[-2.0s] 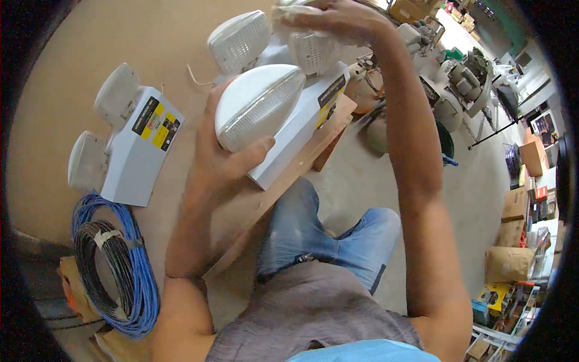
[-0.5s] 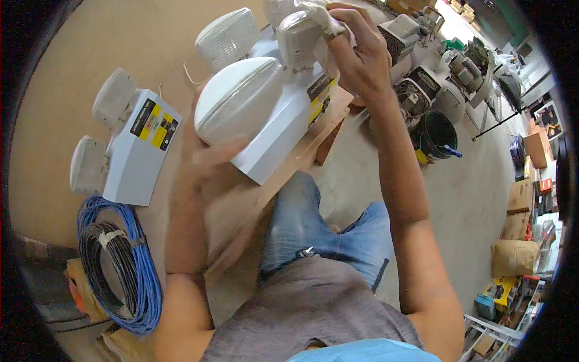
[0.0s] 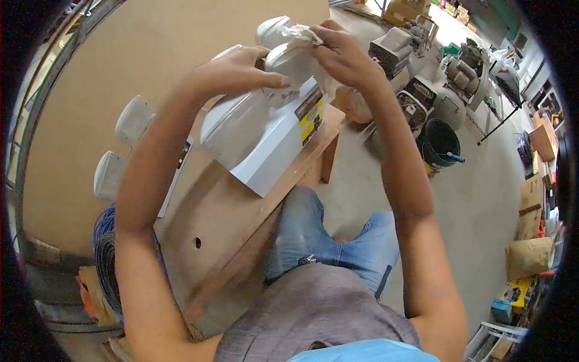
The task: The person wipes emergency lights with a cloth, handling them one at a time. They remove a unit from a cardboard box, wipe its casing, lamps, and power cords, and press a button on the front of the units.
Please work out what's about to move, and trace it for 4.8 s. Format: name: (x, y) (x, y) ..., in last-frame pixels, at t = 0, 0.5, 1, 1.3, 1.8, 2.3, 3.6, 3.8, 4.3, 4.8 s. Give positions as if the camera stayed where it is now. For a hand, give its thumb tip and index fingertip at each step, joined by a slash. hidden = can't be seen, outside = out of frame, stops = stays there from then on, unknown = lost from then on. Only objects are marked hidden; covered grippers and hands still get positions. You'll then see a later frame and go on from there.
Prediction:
white twin-lamp emergency light: (271, 122) (276, 124) (273, 124) (272, 122) (264, 153) (202, 193) (211, 193) (198, 205) (156, 149) (153, 145)
white cloth: (303, 38) (290, 49) (340, 52) (329, 74) (339, 111) (258, 216) (204, 177) (203, 176) (164, 239) (155, 240)
left hand: (279, 84)/(275, 66) (279, 80)/(276, 68) (280, 81)/(275, 66) (171, 138)/(164, 121) (218, 186)/(198, 177) (163, 180)/(165, 168) (172, 140)/(176, 129) (144, 179)/(133, 165) (229, 261)/(170, 190) (199, 245)/(166, 192)
right hand: (311, 49)/(302, 33) (299, 54)/(290, 43) (349, 38)/(341, 36) (330, 61)/(317, 64) (331, 107)/(318, 108) (259, 217)/(251, 205) (222, 212)/(213, 204) (221, 208)/(215, 198) (174, 267)/(167, 248) (167, 249)/(167, 234)

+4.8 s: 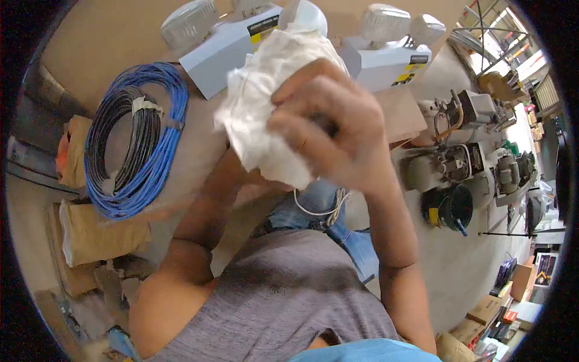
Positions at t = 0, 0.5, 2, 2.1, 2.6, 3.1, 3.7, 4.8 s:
white twin-lamp emergency light: (303, 18) (291, 111) (296, 99) (296, 99) (293, 99) (295, 101) (289, 109) (278, 104)
white cloth: (267, 104) (324, 109) (364, 73) (314, 74) (314, 72) (323, 92) (308, 91) (312, 71)
left hand: (302, 148)/(278, 69) (302, 170)/(276, 74) (208, 40)/outside (252, 13)/outside (299, 25)/(308, 10) (291, 21)/(302, 7) (290, 17)/(299, 5) (261, 59)/(277, 49)
right hand: (280, 126)/(292, 109) (314, 127)/(322, 92) (374, 77)/(368, 66) (324, 74)/(320, 63) (322, 70)/(319, 61) (322, 117)/(315, 100) (312, 109)/(301, 100) (308, 87)/(307, 76)

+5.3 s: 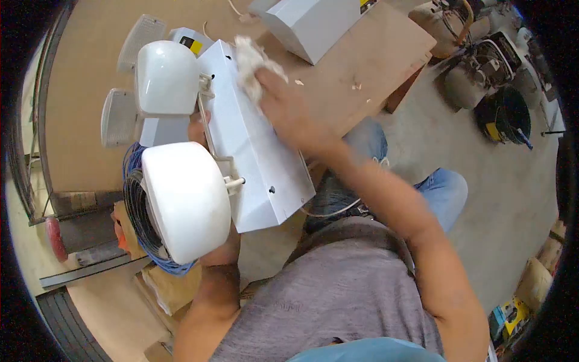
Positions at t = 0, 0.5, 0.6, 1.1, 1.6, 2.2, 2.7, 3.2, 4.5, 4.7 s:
white twin-lamp emergency light: (226, 134) (228, 131) (227, 130) (235, 124) (275, 87) (320, 57) (333, 35) (353, 20) (360, 45) (366, 49)
white cloth: (253, 65) (305, 139) (314, 166) (289, 182) (386, 73) (428, 13) (384, 54) (413, 37) hidden hidden
left hand: (174, 126)/(185, 101) (193, 139)/(202, 122) (190, 135)/(199, 120) (193, 149)/(201, 132) (208, 84)/(193, 96) (281, 107)/(243, 80) (339, 96)/(255, 52) (359, 86)/(264, 31) (300, 46)/outside (301, 49)/outside
right hand: (262, 100)/(253, 80) (309, 166)/(305, 147) (319, 184)/(312, 166) (289, 212)/(289, 166) (373, 118)/(384, 78) (417, 22)/(407, 11) (361, 92)/(378, 51) (378, 60)/(390, 28) unknown

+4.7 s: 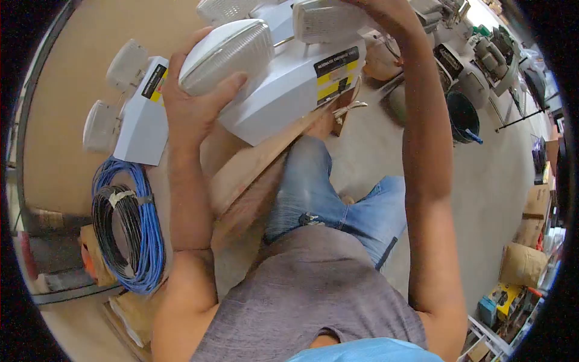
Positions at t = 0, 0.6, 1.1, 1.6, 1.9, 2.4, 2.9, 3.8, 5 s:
white twin-lamp emergency light: (285, 72) (282, 70) (285, 66) (285, 67) (287, 65) (285, 69) (276, 69) (267, 74) (279, 73)
white cloth: hidden hidden hidden hidden outside (360, 40) (287, 118) (336, 55) (233, 121)
left hand: (243, 76)/(211, 33) (236, 77)/(206, 34) (234, 77)/(205, 35) (235, 76)/(206, 36) (227, 84)/(197, 36) (252, 107)/(221, 78) (248, 100)/(227, 77) (245, 104)/(223, 81) (200, 103)/(227, 85)
right hand: outside outside outside outside outside (369, 37)/(353, 31) (266, 132)/(265, 123) (261, 91)/(287, 57) (221, 152)/(209, 129)

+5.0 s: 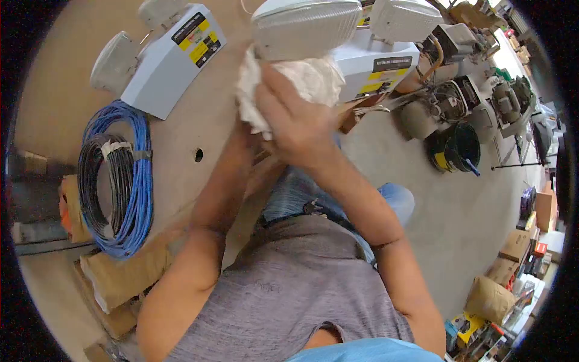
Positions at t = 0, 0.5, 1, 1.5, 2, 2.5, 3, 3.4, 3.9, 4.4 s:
white twin-lamp emergency light: (344, 56) (338, 56) (320, 50) (324, 53) (332, 50) (326, 50) (331, 48) (330, 49) (342, 38) (324, 49)
white cloth: (289, 86) (273, 59) (375, 62) (405, 66) (411, 58) (395, 64) (409, 67) (420, 72) (335, 76) (409, 71)
left hand: (252, 58)/(283, 49) (274, 96)/(270, 80) (292, 107)/(266, 67) (295, 114)/(270, 76) (301, 112)/(277, 75) (295, 111)/(279, 82) (300, 111)/(286, 84) (301, 112)/(286, 84) (304, 112)/(289, 82) (297, 101)/(273, 69)
right hand: (263, 116)/(262, 87) (246, 93)/(254, 73) (345, 90)/(351, 61) (377, 85)/(388, 61) (408, 53)/(407, 50) (393, 50)/(378, 47) (419, 51)/(395, 49) (437, 64)/(415, 63) (321, 106)/(319, 78) (411, 62)/(411, 53)

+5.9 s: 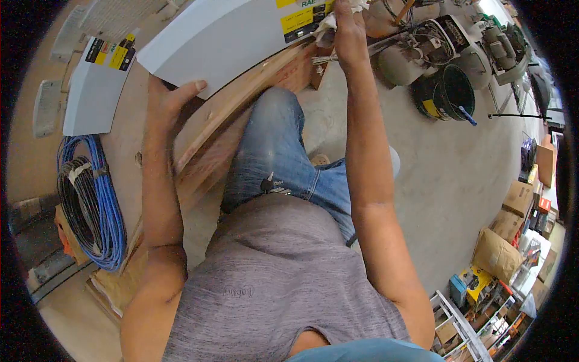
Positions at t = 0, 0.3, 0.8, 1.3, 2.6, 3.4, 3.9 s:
white twin-lamp emergency light: (217, 23) (218, 21) (217, 21) (219, 23) (211, 29) (214, 20) (146, 14)
white cloth: (335, 18) (334, 18) (336, 16) (345, 10) (336, 10) (320, 133) (319, 129)
left hand: (203, 81)/(185, 52) (202, 80)/(187, 54) (201, 81)/(186, 56) (202, 82)/(184, 59) (199, 85)/(180, 64) (198, 93)/(187, 77) (164, 119)/(160, 115)
right hand: outside outside (341, 2)/outside (339, 4)/(332, 0) outside (336, 123)/(338, 126) (300, 129)/(305, 132)

